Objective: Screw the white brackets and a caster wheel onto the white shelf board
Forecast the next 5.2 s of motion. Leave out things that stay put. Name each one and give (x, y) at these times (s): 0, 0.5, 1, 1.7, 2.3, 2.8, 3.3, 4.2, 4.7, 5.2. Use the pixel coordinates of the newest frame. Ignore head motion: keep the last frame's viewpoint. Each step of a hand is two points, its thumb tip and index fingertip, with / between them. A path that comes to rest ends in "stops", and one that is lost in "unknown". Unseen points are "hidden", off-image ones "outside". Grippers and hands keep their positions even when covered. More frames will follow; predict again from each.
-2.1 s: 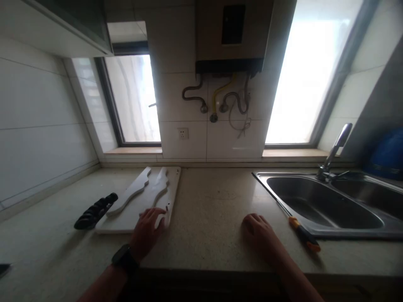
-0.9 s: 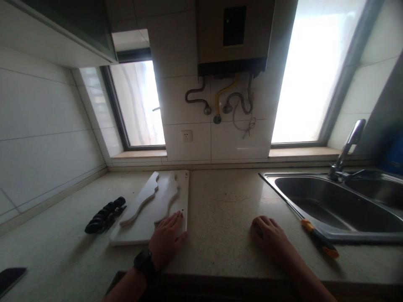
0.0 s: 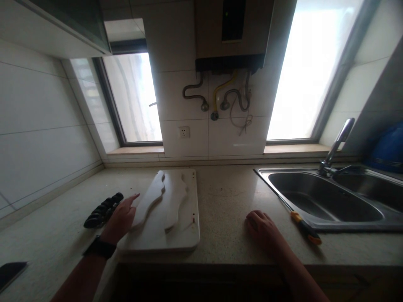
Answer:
white shelf board: (167, 210) (166, 209) (185, 218) (204, 225) (207, 222) (206, 220) (199, 217) (203, 214) stops
white wavy bracket: (152, 197) (152, 197) (166, 205) (183, 222) (184, 219) (186, 221) (189, 223) (201, 225) (202, 222) (204, 222)
white wavy bracket: (176, 198) (177, 197) (194, 199) (210, 202) (213, 201) (209, 199) (202, 195) stops
left hand: (133, 206)/(139, 196) (134, 214)/(139, 208) (158, 226)/(157, 234) (185, 243)/(179, 257) (161, 186)/(163, 192) (159, 198)/(158, 199) (152, 217)/(142, 226) (144, 231)/(146, 231) (151, 236)/(156, 231) (154, 235)/(158, 229)
right hand: (250, 223)/(248, 221) (251, 222)/(250, 222) (258, 220)/(254, 215) (228, 271)/(218, 255) (227, 272)/(218, 255) (236, 258)/(223, 246) (244, 230)/(232, 229) (252, 208)/(247, 208) (256, 224)/(248, 218) (258, 226)/(251, 219)

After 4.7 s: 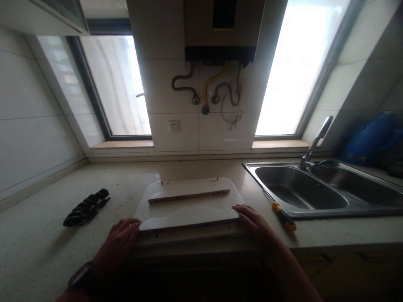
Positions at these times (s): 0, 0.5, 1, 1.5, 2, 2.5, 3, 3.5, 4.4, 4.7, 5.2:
left hand: (138, 231)/(143, 225) (140, 229)/(146, 224) (145, 243)/(148, 217) (150, 234)/(153, 210) (150, 234)/(151, 210) (150, 234)/(151, 211) (150, 234)/(150, 210) (143, 222)/(150, 211) (140, 222)/(149, 211) (142, 224)/(149, 212) (143, 223)/(149, 212)

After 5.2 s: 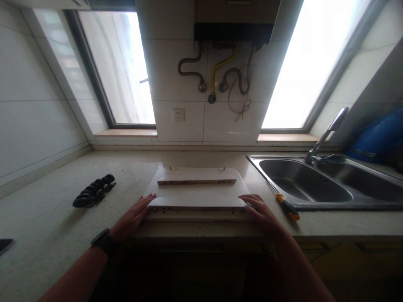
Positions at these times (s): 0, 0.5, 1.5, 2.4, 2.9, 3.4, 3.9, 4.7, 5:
left hand: (150, 207)/(155, 197) (149, 207)/(154, 197) (148, 203)/(153, 196) (148, 197)/(154, 196) (149, 198)/(154, 194) (149, 201)/(155, 195) (150, 203)/(155, 195) stops

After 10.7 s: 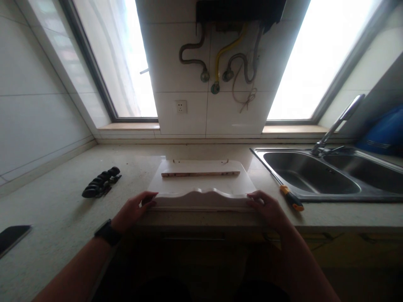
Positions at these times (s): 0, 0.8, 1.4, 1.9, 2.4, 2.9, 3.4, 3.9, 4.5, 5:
white shelf board: (201, 183) (203, 185) (203, 189) (203, 198) (199, 197) (195, 196) (186, 198) (183, 202) (188, 206) (194, 209)
white wavy bracket: (201, 200) (203, 202) (192, 204) (180, 216) (174, 206) (168, 193) (161, 179) (171, 165) (183, 168) (189, 171)
white wavy bracket: (201, 170) (204, 171) (210, 172) (209, 180) (209, 178) (207, 180) (201, 188) (193, 197) (199, 205) (202, 209)
left hand: (154, 202)/(156, 195) (154, 202)/(157, 196) (159, 189)/(158, 181) (184, 207)/(159, 187) (179, 193)/(164, 174) (172, 186)/(166, 165) (165, 177)/(163, 165) (171, 170)/(169, 163) (184, 172)/(183, 165) (190, 174)/(190, 166)
right hand: (248, 201)/(249, 198) (251, 208)/(252, 204) (237, 228)/(237, 224) (212, 267)/(202, 251) (251, 206)/(253, 192) (240, 220)/(238, 204) (226, 254)/(220, 234) (193, 274)/(186, 272) (246, 220)/(238, 210) (221, 255)/(213, 227)

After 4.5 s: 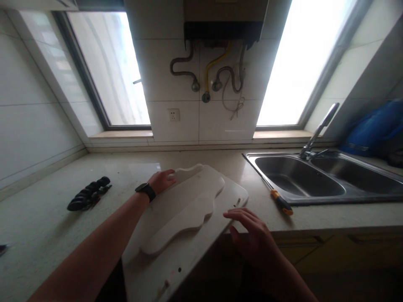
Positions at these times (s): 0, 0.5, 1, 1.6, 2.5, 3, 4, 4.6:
white shelf board: (178, 216) (184, 218) (190, 213) (190, 210) (194, 200) stops
white wavy bracket: (174, 176) (181, 179) (185, 176) (185, 174) (190, 169) stops
white wavy bracket: (190, 214) (193, 218) (197, 211) (197, 209) (197, 195) (197, 199) (196, 203) (199, 200)
left hand: (176, 180)/(175, 172) (182, 182)/(182, 174) (187, 179)/(184, 172) (187, 177)/(182, 167) (161, 209)/(164, 196) (163, 212)/(168, 199) (159, 203)/(166, 202) (163, 210)/(162, 213)
right hand: (234, 228)/(226, 218) (211, 266)/(203, 237) (202, 251)/(198, 231) (204, 246)/(197, 231) (195, 226)/(191, 211) (196, 239)/(192, 216) (234, 195)/(230, 188) (237, 194)/(235, 189)

